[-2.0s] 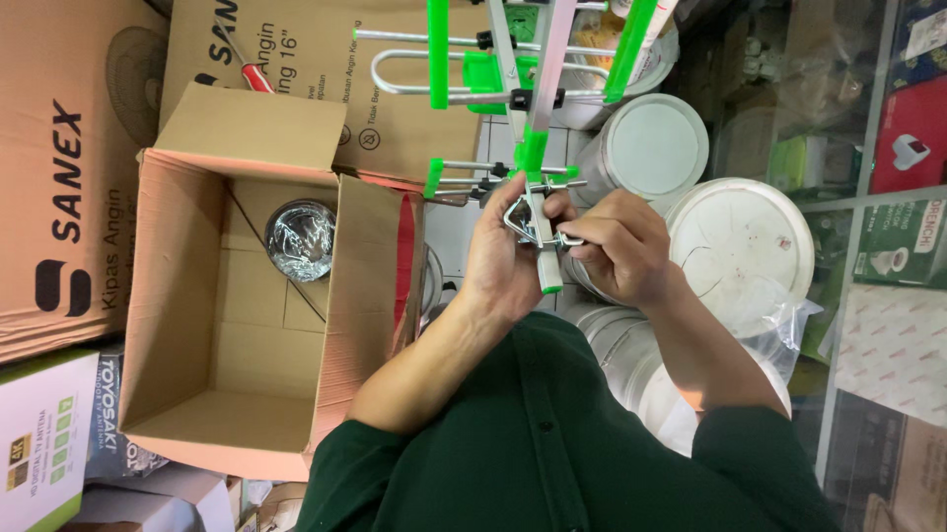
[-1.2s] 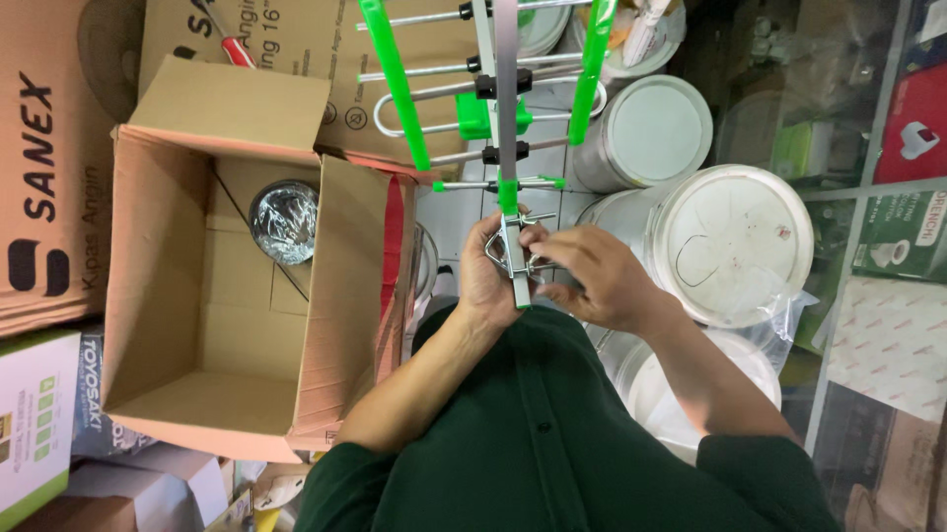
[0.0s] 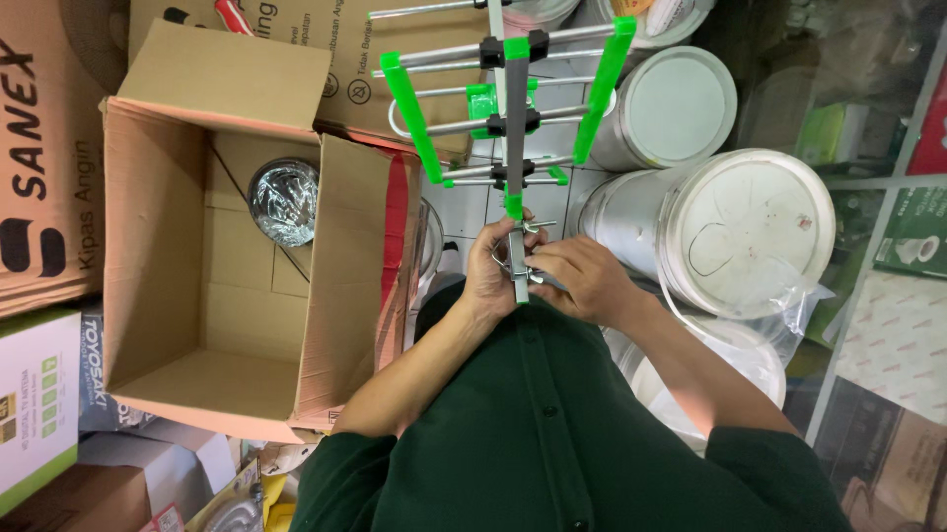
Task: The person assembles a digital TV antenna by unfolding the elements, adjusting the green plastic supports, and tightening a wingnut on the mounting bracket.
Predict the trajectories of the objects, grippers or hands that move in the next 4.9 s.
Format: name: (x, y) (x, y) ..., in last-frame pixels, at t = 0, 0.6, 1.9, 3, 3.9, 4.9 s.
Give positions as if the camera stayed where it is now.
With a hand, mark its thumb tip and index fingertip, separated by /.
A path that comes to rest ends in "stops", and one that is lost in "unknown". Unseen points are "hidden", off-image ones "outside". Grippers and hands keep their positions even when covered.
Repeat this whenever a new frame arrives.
silver and green TV antenna: (511, 115) (497, 127) (516, 139) (517, 137) (520, 141) (510, 132)
metal wingnut: (536, 275) (518, 298) (548, 294) (542, 287) (541, 281) (533, 283)
metal wingnut: (530, 226) (516, 249) (539, 245) (536, 239) (536, 237) (528, 233)
left hand: (505, 216)/(527, 217) (481, 226)/(514, 238) (513, 234)/(535, 236) (519, 245)/(513, 211) (519, 240)/(509, 200) (507, 235)/(500, 190)
right hand: (531, 292)/(531, 263) (514, 313)/(514, 285) (539, 333)/(551, 270) (524, 325)/(530, 274) (541, 267)/(546, 255) (527, 304)/(531, 261)

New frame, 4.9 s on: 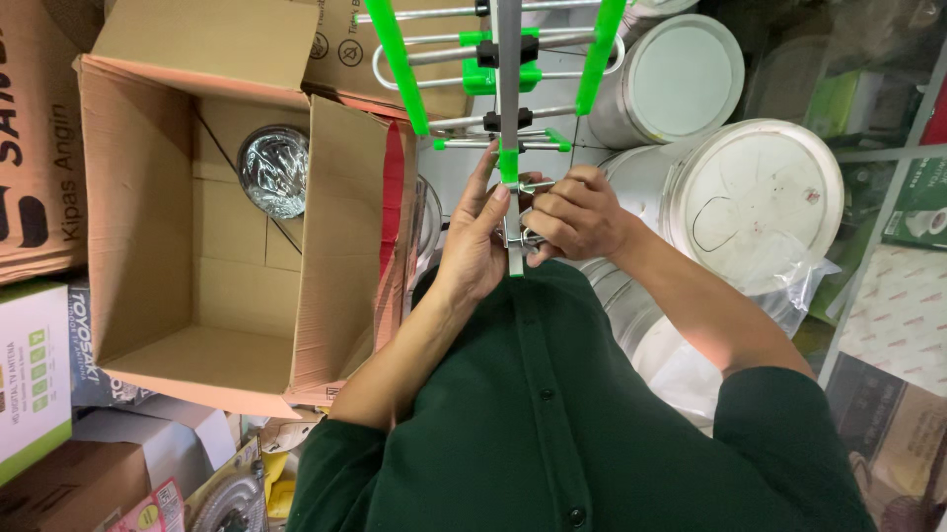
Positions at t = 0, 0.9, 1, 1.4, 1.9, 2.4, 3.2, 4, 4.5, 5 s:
silver and green TV antenna: (507, 74) (506, 53) (509, 53) (515, 44) (511, 47) (523, 79) (525, 104) (531, 79) (523, 76) (535, 77)
metal wingnut: (530, 241) (532, 235) (533, 235) (549, 224) (537, 217) (541, 241) (542, 250) (541, 241) (546, 238) (550, 240)
metal wingnut: (525, 188) (527, 169) (528, 169) (539, 153) (533, 158) (536, 192) (538, 202) (540, 193) (545, 191) (549, 189)
left hand: (503, 188)/(496, 141) (492, 168)/(492, 121) (494, 166)/(494, 117) (504, 151)/(506, 100) (499, 158)/(500, 109) (519, 195)/(505, 148) (522, 202)/(510, 160) (525, 195)/(515, 151) stops
right hand: (524, 264)/(528, 218) (529, 228)/(531, 213) (529, 204)/(528, 210) (543, 220)/(548, 195) (563, 247)/(560, 195) (552, 229)/(541, 252) (540, 234)/(542, 259) (543, 203)/(546, 179) (549, 188)/(549, 171) (548, 194)/(550, 180)

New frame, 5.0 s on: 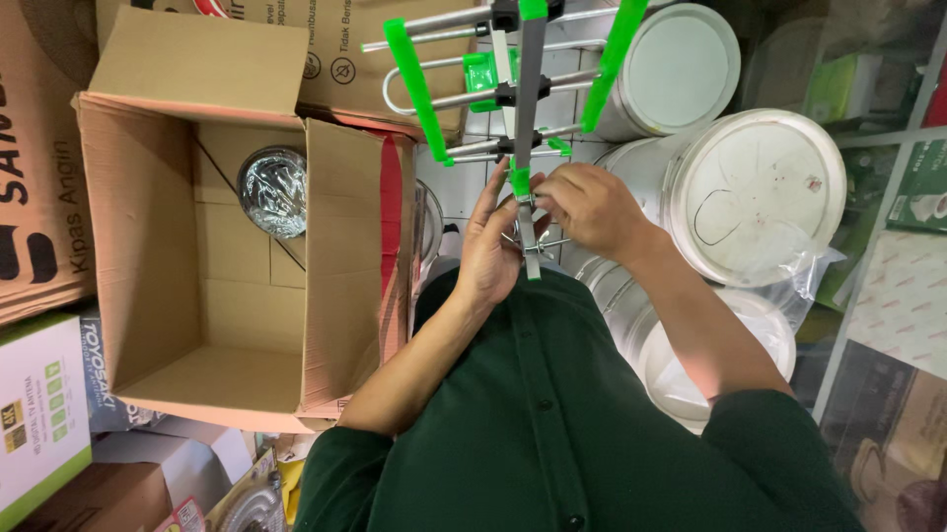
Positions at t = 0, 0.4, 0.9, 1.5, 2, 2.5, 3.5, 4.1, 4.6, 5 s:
silver and green TV antenna: (519, 89) (519, 88) (518, 89) (518, 83) (507, 87) (518, 83) (509, 80) (507, 69) (506, 77) (507, 78)
right hand: (538, 204)/(539, 190) (542, 193)/(540, 188) (541, 220)/(533, 183) (534, 184)/(520, 194) (540, 220)/(526, 185) (537, 207)/(538, 189) (534, 204)/(523, 183) (523, 203)/(531, 176) (524, 215)/(530, 185) (525, 200)/(528, 184)

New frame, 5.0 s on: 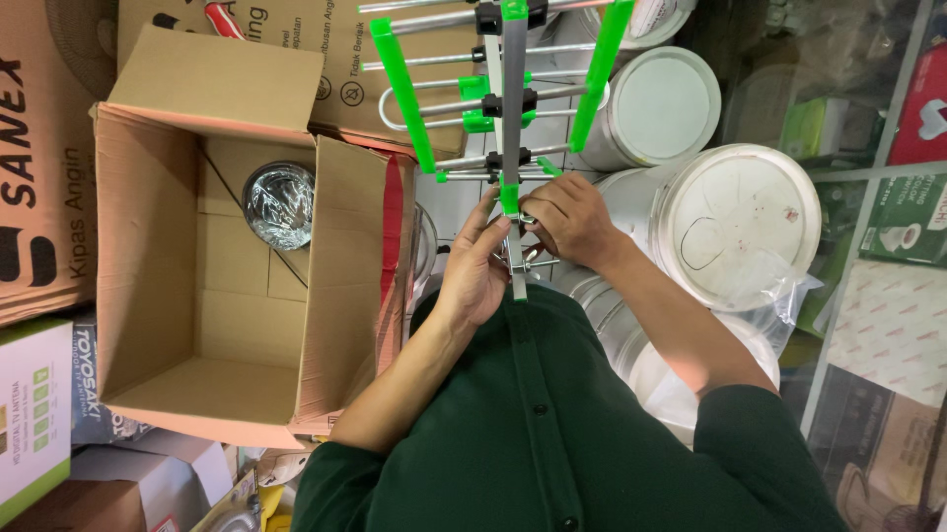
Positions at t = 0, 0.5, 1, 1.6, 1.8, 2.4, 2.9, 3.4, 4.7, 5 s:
silver and green TV antenna: (507, 106) (503, 109) (510, 112) (513, 113) (510, 115) (520, 120) (527, 110) (553, 98) (576, 125) (592, 126)
metal wingnut: (530, 266) (525, 267) (531, 267) (533, 268) (531, 267) (539, 266) (549, 265) (592, 263) hidden hidden
metal wingnut: (528, 220) (523, 220) (529, 221) (530, 222) (527, 223) (536, 224) (544, 221) (580, 218) hidden hidden
left hand: (504, 221)/(501, 184) (503, 222)/(499, 187) (503, 223)/(502, 187) (510, 229)/(506, 186) (509, 227)/(502, 188) (518, 231)/(507, 193) (536, 230)/(520, 183) (576, 256)/(544, 181) (597, 290)/(570, 200) (581, 294)/(577, 219)
right hand: (522, 220)/(526, 205) (516, 223)/(522, 211) (526, 231)/(528, 211) (525, 226)/(533, 218) (526, 229)/(527, 218) (540, 231)/(536, 211) (556, 182)/(539, 182) (586, 179)/(565, 154) (588, 229)/(585, 158) (620, 229)/(611, 168)

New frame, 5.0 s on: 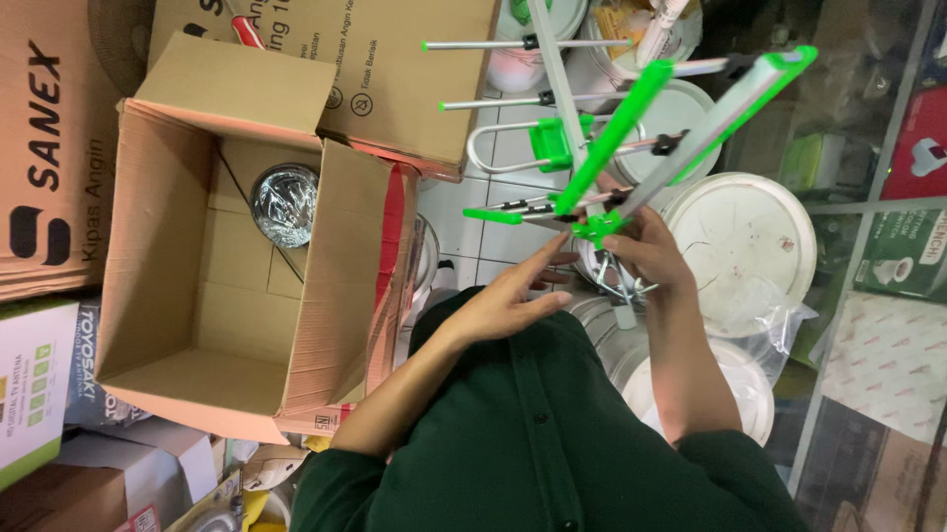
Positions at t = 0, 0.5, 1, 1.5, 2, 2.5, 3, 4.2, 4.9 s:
silver and green TV antenna: (583, 145) (596, 163) (559, 182) (551, 197) (539, 175) (508, 158) (509, 158) (484, 150) (476, 133)
left hand: (565, 303)/(564, 231) (521, 269)/(527, 267) (475, 175)/(517, 160) (491, 198)/(535, 171) (446, 201)/(491, 189) (422, 200)/(450, 184) (428, 197)/(441, 182) (427, 201)/(429, 185) (456, 252)/(471, 251)
right hand: (606, 244)/(600, 186) (629, 266)/(619, 196) (586, 294)/(582, 221) (585, 306)/(581, 234) (569, 273)/(565, 239) (532, 251)/(527, 215) (528, 248)/(522, 192) (504, 241)/(502, 183) (577, 242)/(558, 227)

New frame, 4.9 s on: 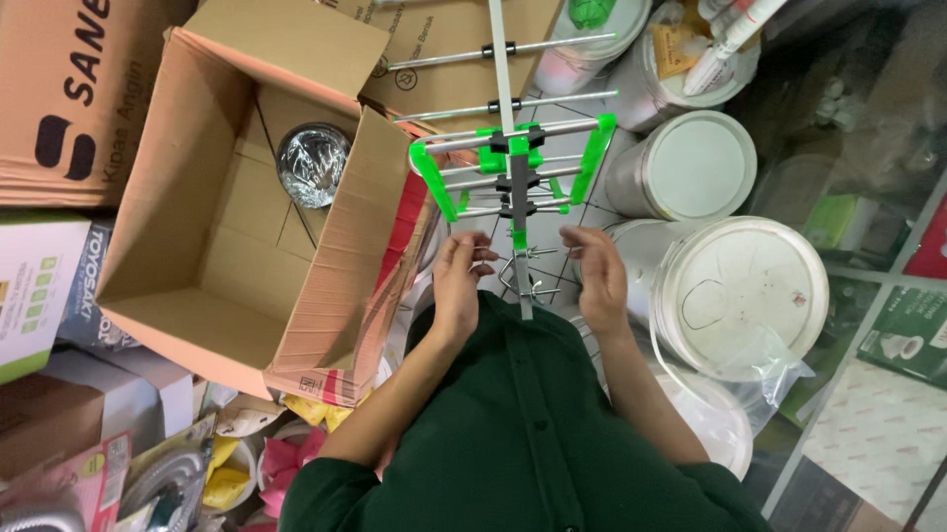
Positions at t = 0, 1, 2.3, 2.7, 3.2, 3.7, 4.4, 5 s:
plastic-wrapped black cable coil: (314, 164) (314, 164) (231, 136) (167, 125) (185, 141) (184, 143) (193, 146) (230, 184)
left hand: (463, 240)/(478, 242) (261, 269)/(241, 227) (184, 177)/(105, 121) (120, 158)/(22, 110) (128, 172)/(48, 118) (132, 176)/(52, 122) (140, 177)/(61, 122) (182, 204)/(150, 167)
right hand: (585, 253)/(569, 235) (290, 280)/(263, 251) (186, 219)/(130, 96) (277, 221)/(283, 207) (281, 228)/(285, 221) (290, 235)/(297, 236) (291, 231)/(297, 231) (296, 222)/(307, 221)

